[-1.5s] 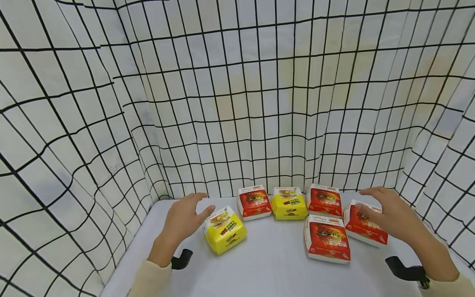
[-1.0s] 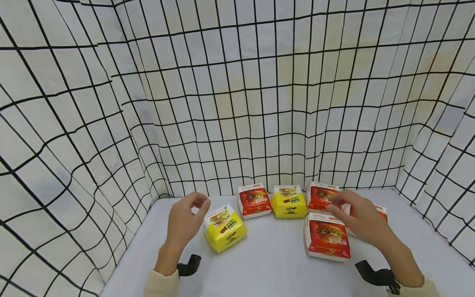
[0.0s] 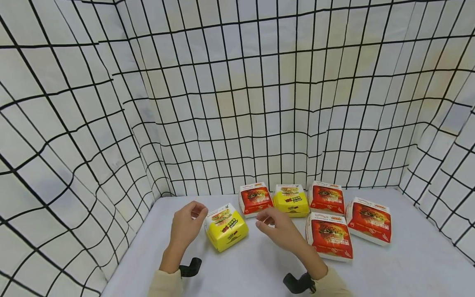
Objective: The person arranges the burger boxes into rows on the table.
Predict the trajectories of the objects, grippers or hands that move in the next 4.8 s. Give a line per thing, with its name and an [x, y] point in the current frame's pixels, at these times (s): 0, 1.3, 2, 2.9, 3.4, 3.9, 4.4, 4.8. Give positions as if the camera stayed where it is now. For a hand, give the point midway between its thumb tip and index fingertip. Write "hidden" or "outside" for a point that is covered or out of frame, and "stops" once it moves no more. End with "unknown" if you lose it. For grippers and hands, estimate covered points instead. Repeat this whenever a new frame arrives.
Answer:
yellow and white burger box: [226, 227] [227, 230] [234, 237] [237, 238] stops
left hand: [198, 209] [202, 219] [211, 223] [213, 225] [215, 224] stops
right hand: [247, 220] [235, 230] [240, 226] [242, 225] stops

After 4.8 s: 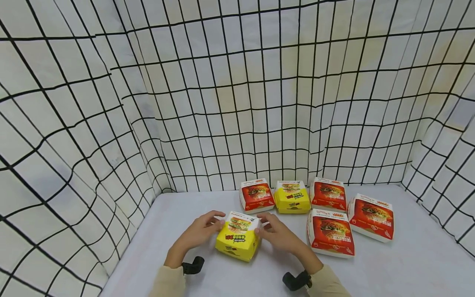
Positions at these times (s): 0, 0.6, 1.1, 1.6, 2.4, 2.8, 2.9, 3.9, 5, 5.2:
left hand: [217, 218] [218, 228] [216, 224] [217, 220] [209, 224] [214, 223] [215, 222] [221, 223] [217, 219] [211, 218]
right hand: [246, 222] [244, 223] [244, 227] [242, 229] [244, 222] [243, 223] [243, 223] [243, 226] [243, 231] [243, 227]

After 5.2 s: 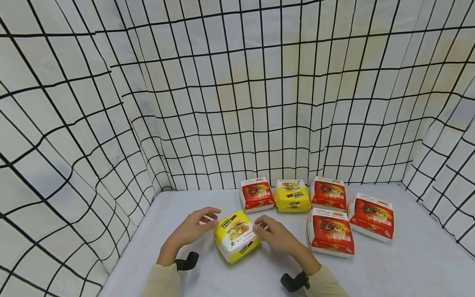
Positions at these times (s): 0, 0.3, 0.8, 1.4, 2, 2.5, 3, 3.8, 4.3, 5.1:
left hand: [211, 216] [211, 222] [216, 221] [219, 222] [220, 223] [220, 224] [219, 224] [212, 209] [211, 203] [226, 186]
right hand: [243, 226] [242, 223] [240, 225] [241, 226] [242, 226] [242, 227] [241, 228] [248, 219] [255, 207] [247, 183]

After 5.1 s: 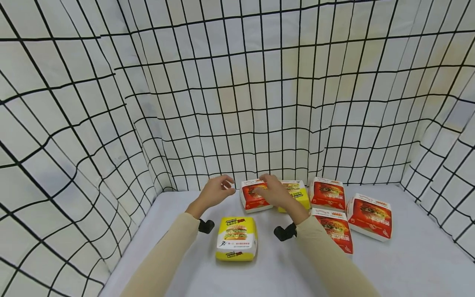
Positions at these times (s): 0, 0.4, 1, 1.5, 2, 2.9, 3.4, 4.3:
red and white burger box: [257, 196] [256, 195] [250, 197] [247, 198] stops
left hand: [226, 187] [233, 191] [233, 195] [229, 195] [227, 193] [228, 194] [226, 193] [222, 188]
right hand: [248, 183] [247, 189] [245, 195] [245, 198] [246, 190] [245, 193] stops

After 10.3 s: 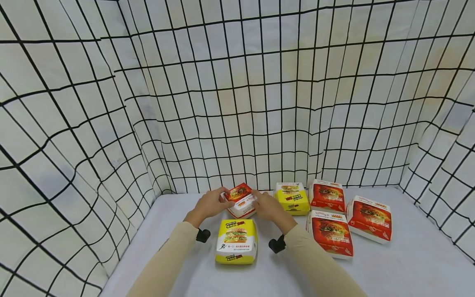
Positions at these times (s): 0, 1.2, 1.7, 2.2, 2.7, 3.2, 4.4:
left hand: [223, 198] [223, 197] [223, 196] [221, 195] [221, 195] [222, 194] [280, 219]
right hand: [242, 196] [243, 201] [242, 203] [241, 202] [241, 201] [241, 201] [322, 208]

